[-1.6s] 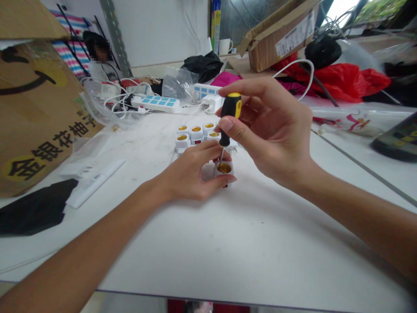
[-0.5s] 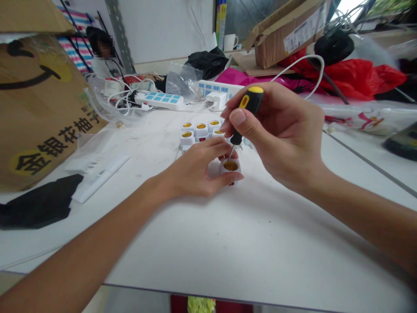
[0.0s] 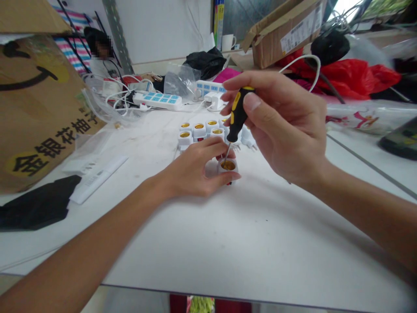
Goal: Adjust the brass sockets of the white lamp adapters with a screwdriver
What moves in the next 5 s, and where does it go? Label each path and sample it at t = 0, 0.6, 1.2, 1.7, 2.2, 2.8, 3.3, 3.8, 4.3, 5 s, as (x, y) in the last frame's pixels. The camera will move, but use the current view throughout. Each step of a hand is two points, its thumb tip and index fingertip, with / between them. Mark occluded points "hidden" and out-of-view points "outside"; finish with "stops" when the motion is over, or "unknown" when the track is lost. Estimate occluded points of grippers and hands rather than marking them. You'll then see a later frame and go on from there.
right hand: (241, 106)/(231, 89) (221, 116)/(234, 99) (222, 119)/(235, 99) (227, 116)/(252, 93) (236, 122)/(230, 98) (230, 128)/(237, 93) (229, 130)/(242, 98) (229, 122)/(242, 91) (232, 122)/(242, 95) (235, 126)/(241, 94)

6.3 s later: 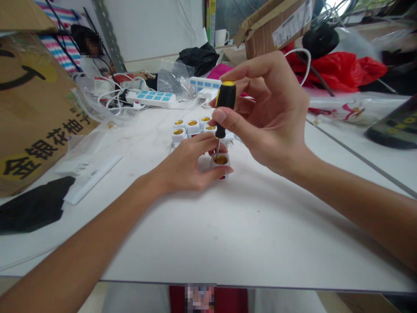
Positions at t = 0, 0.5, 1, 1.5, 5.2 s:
black and yellow screwdriver: (223, 116) (224, 116) (224, 119) (224, 118) (222, 126)
right hand: (216, 128)/(227, 86) (211, 132)/(229, 105) (222, 119)/(223, 90) (214, 128)/(221, 89) (214, 115)/(218, 80)

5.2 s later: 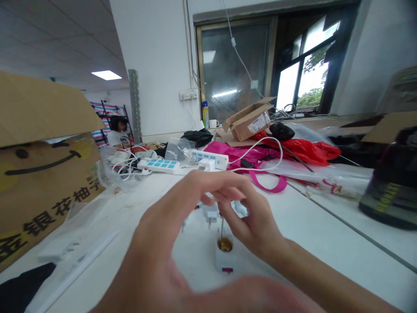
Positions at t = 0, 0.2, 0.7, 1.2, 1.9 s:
black and yellow screwdriver: (223, 214) (227, 210) (232, 204) (226, 203) (224, 205)
left hand: (271, 279)/(214, 187) (245, 270)/(218, 211) (239, 246)/(237, 236) (237, 244)/(235, 238) (236, 242)/(235, 243)
right hand: (215, 201)/(216, 178) (217, 199)/(217, 179) (225, 201)/(223, 177) (220, 197)/(220, 176) (218, 200)/(218, 180)

